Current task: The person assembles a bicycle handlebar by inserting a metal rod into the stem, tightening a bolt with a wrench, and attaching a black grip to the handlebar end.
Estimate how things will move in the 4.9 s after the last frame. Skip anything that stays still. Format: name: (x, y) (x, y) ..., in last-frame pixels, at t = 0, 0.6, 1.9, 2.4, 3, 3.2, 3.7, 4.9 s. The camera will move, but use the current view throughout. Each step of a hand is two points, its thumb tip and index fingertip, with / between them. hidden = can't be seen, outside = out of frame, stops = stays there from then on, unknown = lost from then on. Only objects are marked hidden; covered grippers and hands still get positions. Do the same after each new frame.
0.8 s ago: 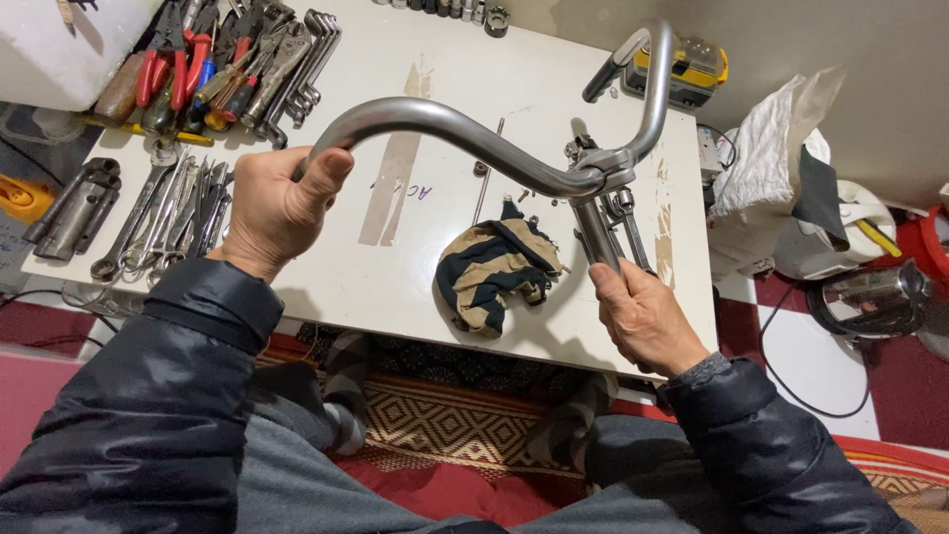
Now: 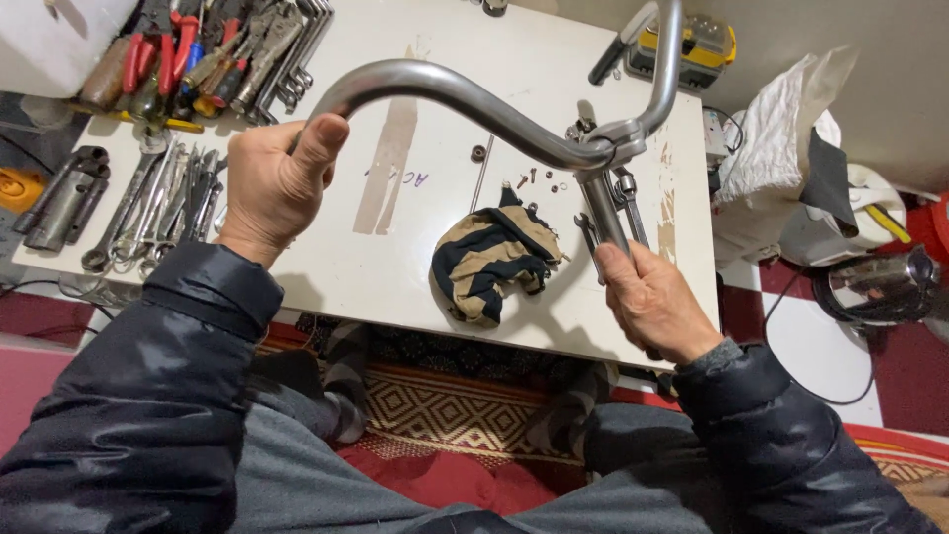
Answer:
silver bicycle handlebar with stem: (599, 151) (592, 145) (657, 210) (664, 207) (670, 181) (661, 177) (569, 189) (572, 212)
left hand: (341, 117)/(320, 184) (319, 125)/(310, 180) (421, 191)/(378, 211) (426, 218)/(382, 225) (390, 223)/(404, 192) (395, 177)/(391, 153) (507, 144)/(523, 111) (572, 258)/(580, 175)
right hand: (601, 246)/(607, 280) (599, 242)/(606, 273) (756, 186)/(608, 207) (729, 175)/(626, 201) (643, 194)/(628, 169) (613, 184)/(632, 200) (510, 222)/(551, 176) (616, 155)/(607, 145)

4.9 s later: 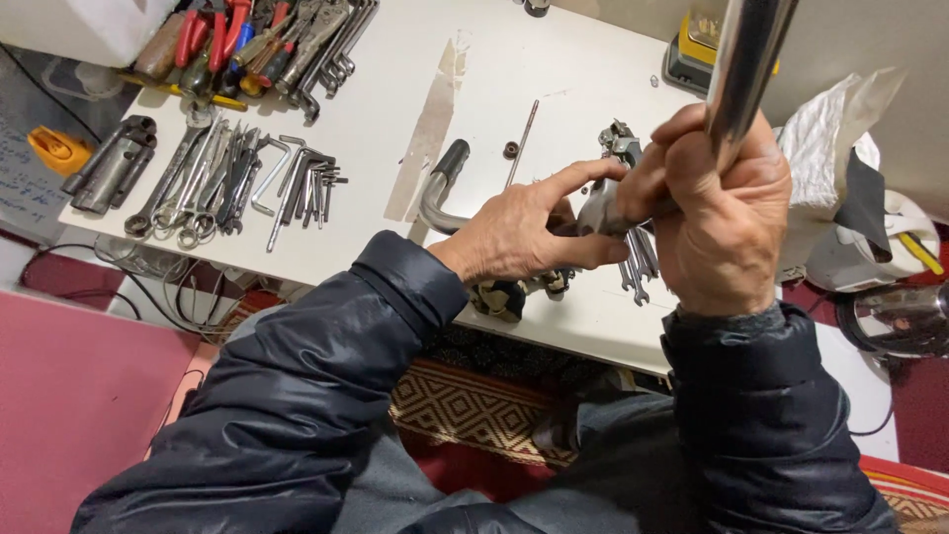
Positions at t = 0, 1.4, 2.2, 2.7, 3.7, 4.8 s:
silver bicycle handlebar with stem: (623, 205) (606, 206) (632, 137) (671, 139) (693, 164) (617, 53)
left hand: (619, 251)/(628, 171) (595, 256)/(610, 143) (598, 216)/(573, 229) (612, 221)/(573, 237) (608, 246)/(577, 245) (585, 166)/(564, 195)
right hand: (684, 145)/(669, 137) (643, 146)/(663, 163) (622, 98)/(651, 59) (641, 192)/(647, 92) (639, 179)/(668, 134) (563, 106)/(628, 7)

